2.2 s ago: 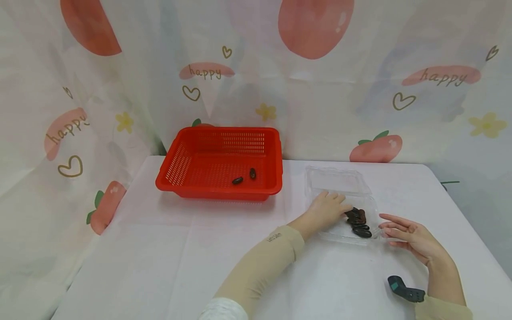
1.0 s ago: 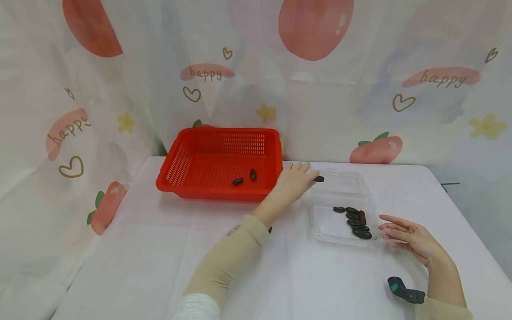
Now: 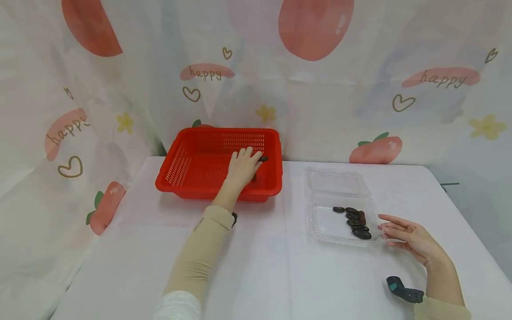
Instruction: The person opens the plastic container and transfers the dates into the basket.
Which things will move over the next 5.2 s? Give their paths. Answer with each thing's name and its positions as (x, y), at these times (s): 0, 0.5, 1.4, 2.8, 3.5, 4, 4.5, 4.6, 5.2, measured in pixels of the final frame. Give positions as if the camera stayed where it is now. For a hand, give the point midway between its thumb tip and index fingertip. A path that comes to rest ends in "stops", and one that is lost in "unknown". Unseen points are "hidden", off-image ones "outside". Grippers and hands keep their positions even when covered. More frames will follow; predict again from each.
dark date: (263, 159) (259, 165) (253, 186) stops
left hand: (270, 160) (266, 166) (266, 170) (342, 194) (351, 210) (348, 210) stops

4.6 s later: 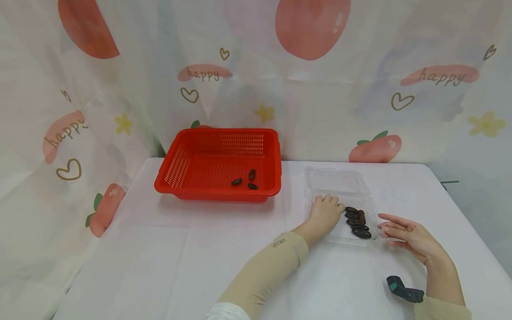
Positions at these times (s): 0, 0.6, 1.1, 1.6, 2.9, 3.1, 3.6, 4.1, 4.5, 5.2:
dark date: hidden hidden (335, 215) (336, 215) (336, 192) (328, 185) (292, 167) (250, 158) (236, 161) (234, 167)
left hand: (348, 210) (345, 212) (340, 213) (340, 213) (336, 193) (328, 187) (295, 170) (257, 160) (244, 163) (242, 167)

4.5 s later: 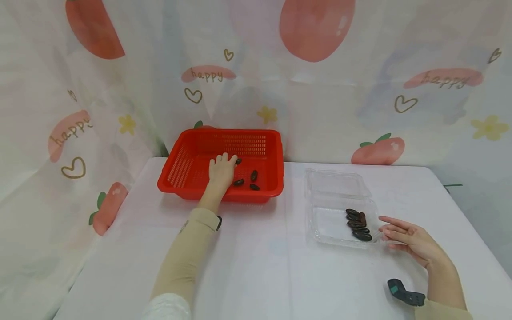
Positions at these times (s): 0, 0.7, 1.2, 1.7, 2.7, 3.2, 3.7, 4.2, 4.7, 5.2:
dark date: (238, 162) (237, 168) (246, 170) stops
left hand: (246, 163) (244, 167) (248, 164) (279, 160) (355, 215) (358, 216) (360, 218) (359, 221) (357, 217) (356, 217)

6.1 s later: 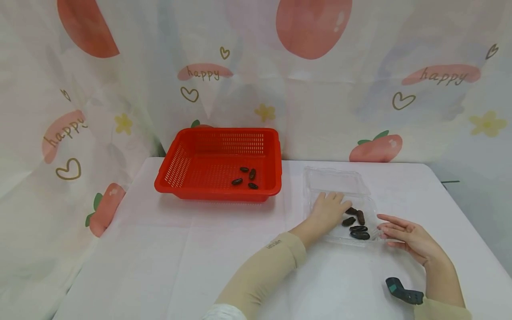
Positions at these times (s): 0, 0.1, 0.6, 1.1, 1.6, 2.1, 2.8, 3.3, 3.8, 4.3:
dark date: (350, 212) (349, 209) (338, 196) (312, 173) (276, 162) (241, 160) (230, 167) (225, 183) stops
left hand: (353, 207) (352, 205) (339, 194) (312, 173) (278, 165) (246, 161) (237, 162) (238, 161) (261, 154) (296, 163)

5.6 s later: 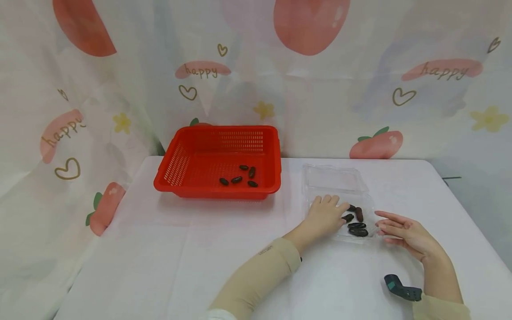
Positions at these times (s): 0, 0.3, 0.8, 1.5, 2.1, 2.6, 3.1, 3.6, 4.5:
dark date: (347, 218) (347, 218) (347, 219) (348, 219) (348, 212) (345, 203) (328, 189) (305, 173) (240, 157)
left hand: (355, 213) (354, 215) (355, 217) (355, 216) (354, 210) (349, 202) (328, 191) (305, 176) (247, 159)

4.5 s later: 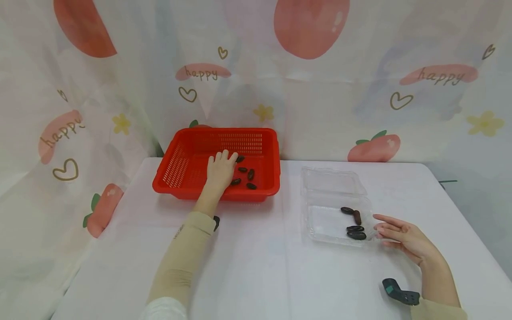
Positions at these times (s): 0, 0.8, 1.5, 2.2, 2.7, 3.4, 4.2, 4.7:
dark date: (239, 159) (231, 164) (235, 170) stops
left hand: (246, 161) (238, 164) (244, 160) (294, 162) (331, 188) (355, 211) (354, 214) (356, 218)

